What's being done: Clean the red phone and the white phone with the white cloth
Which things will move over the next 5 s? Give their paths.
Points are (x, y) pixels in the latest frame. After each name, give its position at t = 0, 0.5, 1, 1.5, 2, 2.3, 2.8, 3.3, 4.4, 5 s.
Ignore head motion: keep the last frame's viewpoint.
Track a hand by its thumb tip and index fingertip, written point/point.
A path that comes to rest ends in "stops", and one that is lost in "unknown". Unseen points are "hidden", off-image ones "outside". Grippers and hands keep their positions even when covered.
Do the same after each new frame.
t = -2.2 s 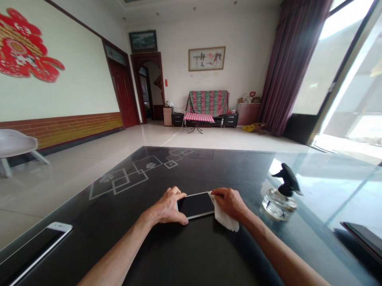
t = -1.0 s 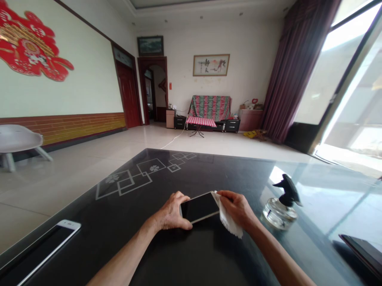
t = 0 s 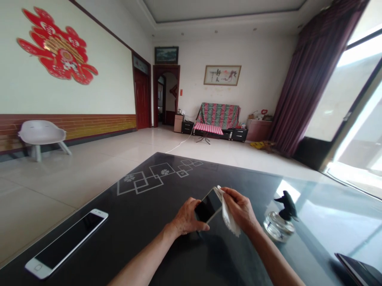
white phone with exposed battery: (208, 207) (206, 207) (206, 206) (203, 201) stops
white cloth: (230, 216) (225, 212) (225, 211) (225, 207) (222, 207) (227, 213) (229, 215) (229, 214) (231, 218) (239, 221)
left hand: (207, 229)/(203, 205) (213, 218)/(208, 196) (216, 210)/(212, 188) (205, 206)/(207, 184) (205, 206)/(209, 184) (205, 206)/(208, 184) (206, 208)/(209, 185) stops
right hand: (224, 193)/(220, 190) (220, 190)/(217, 187) (219, 189)/(215, 185) (220, 188)/(215, 187) (216, 187)/(209, 186) (219, 191)/(213, 192) (220, 194)/(210, 193) (221, 196)/(209, 195) (223, 196)/(212, 195) (224, 194)/(216, 196)

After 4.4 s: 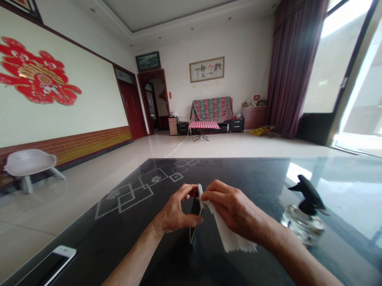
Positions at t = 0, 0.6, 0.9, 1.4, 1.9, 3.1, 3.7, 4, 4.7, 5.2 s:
white phone with exposed battery: (196, 212) (196, 212) (196, 212) (197, 212) (195, 211) (182, 207) (179, 215) (180, 217) (192, 216) (192, 218)
white cloth: (232, 233) (244, 235) (222, 216) (240, 250) (229, 244) (198, 241) (199, 235) (206, 221) (207, 230) (205, 236)
left hand: (201, 222)/(202, 188) (200, 221)/(202, 189) (200, 220)/(203, 190) (203, 223)/(204, 188) (200, 220)/(200, 188) (177, 208)/(185, 185) (171, 201)/(183, 188) (170, 203)/(183, 190) (192, 219)/(197, 189) (191, 220)/(196, 189)
right hand: (216, 200)/(202, 201) (218, 198)/(208, 202) (211, 187)/(201, 188) (222, 210)/(208, 212) (217, 207)/(203, 206) (191, 207)/(182, 205) (190, 201)/(181, 200) (203, 194)/(195, 192) (200, 201)/(193, 199) (199, 203)/(192, 200)

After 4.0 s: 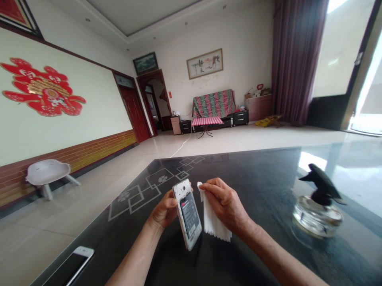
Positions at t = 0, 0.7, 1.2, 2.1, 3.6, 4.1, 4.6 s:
white phone with exposed battery: (188, 214) (200, 212) (199, 214) (194, 217) (200, 222) (196, 219) (193, 215)
white cloth: (214, 217) (215, 225) (214, 232) (213, 244) (221, 265) (218, 260) (212, 259)
left hand: (177, 201)/(189, 188) (199, 216)/(202, 186) (199, 217)/(202, 186) (191, 226)/(194, 193) (198, 243)/(205, 201) (195, 237)/(201, 200) (193, 234)/(200, 201)
right hand: (208, 190)/(200, 189) (206, 197)/(199, 195) (205, 200)/(198, 197) (204, 211)/(197, 207) (212, 226)/(201, 220) (209, 220)/(197, 216) (203, 216)/(190, 211)

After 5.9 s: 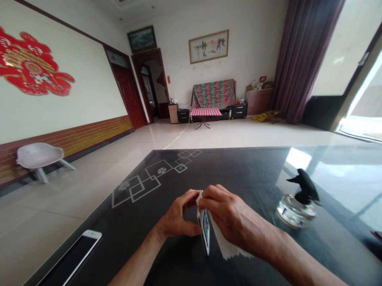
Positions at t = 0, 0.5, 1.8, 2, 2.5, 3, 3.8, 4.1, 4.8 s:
white phone with exposed battery: (204, 226) (199, 217) (186, 210) (185, 209) (185, 209) (184, 205) (185, 211) stops
white cloth: (227, 241) (218, 250) (211, 249) (212, 251) (212, 270) (199, 257) (187, 210) (194, 216) (203, 238)
left hand: (204, 234)/(207, 197) (198, 224)/(200, 192) (178, 204)/(184, 186) (175, 203)/(182, 187) (177, 201)/(182, 190) (178, 202)/(182, 187) (178, 207)/(184, 186) stops
right hand: (208, 209)/(198, 215) (208, 217)/(197, 215) (201, 219)/(194, 223) (201, 220)/(194, 225) (200, 232)/(194, 237) (193, 225)/(187, 226) (186, 187)/(182, 188) (190, 193)/(187, 192) (198, 212)/(194, 214)

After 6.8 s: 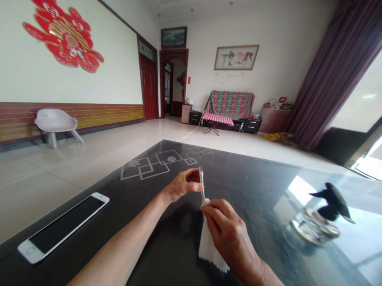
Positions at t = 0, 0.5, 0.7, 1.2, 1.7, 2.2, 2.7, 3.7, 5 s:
white phone with exposed battery: (202, 191) (204, 196) (204, 197) (200, 190) (200, 190) (207, 195) (207, 197) (209, 204) (206, 201)
white cloth: (210, 245) (212, 264) (222, 266) (222, 257) (215, 237) (230, 238) (236, 236) (238, 227) (233, 235)
left hand: (203, 187)/(205, 175) (203, 190)/(206, 175) (204, 186)/(204, 176) (197, 175)/(197, 175) (195, 172)/(193, 174) (199, 175)/(196, 183) (193, 177)/(189, 175) (204, 190)/(210, 192) (201, 188)/(203, 190)
right hand: (210, 213)/(200, 209) (210, 227)/(200, 227) (215, 230)/(207, 234) (218, 222)/(211, 221) (213, 203)/(210, 199) (223, 205)/(218, 201) (229, 203)/(222, 199) (229, 199)/(223, 197) (236, 208)/(230, 203)

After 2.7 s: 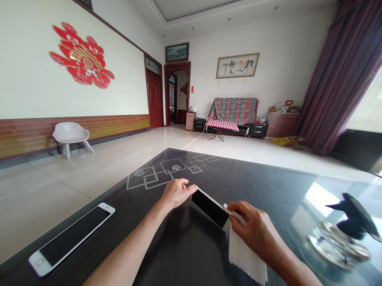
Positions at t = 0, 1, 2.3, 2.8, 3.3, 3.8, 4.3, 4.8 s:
white phone with exposed battery: (212, 209) (214, 217) (211, 213) stops
white cloth: (245, 254) (246, 244) (241, 252) (239, 261) (239, 250) (241, 261) (240, 266) (242, 264)
left hand: (197, 187)/(193, 185) (208, 201)/(214, 203) (206, 200)/(207, 202) stops
right hand: (235, 216)/(227, 211) (235, 211)/(228, 209) (243, 222)/(236, 216) (237, 227)/(232, 224) (238, 220)/(234, 217) (240, 227)/(233, 224) stops

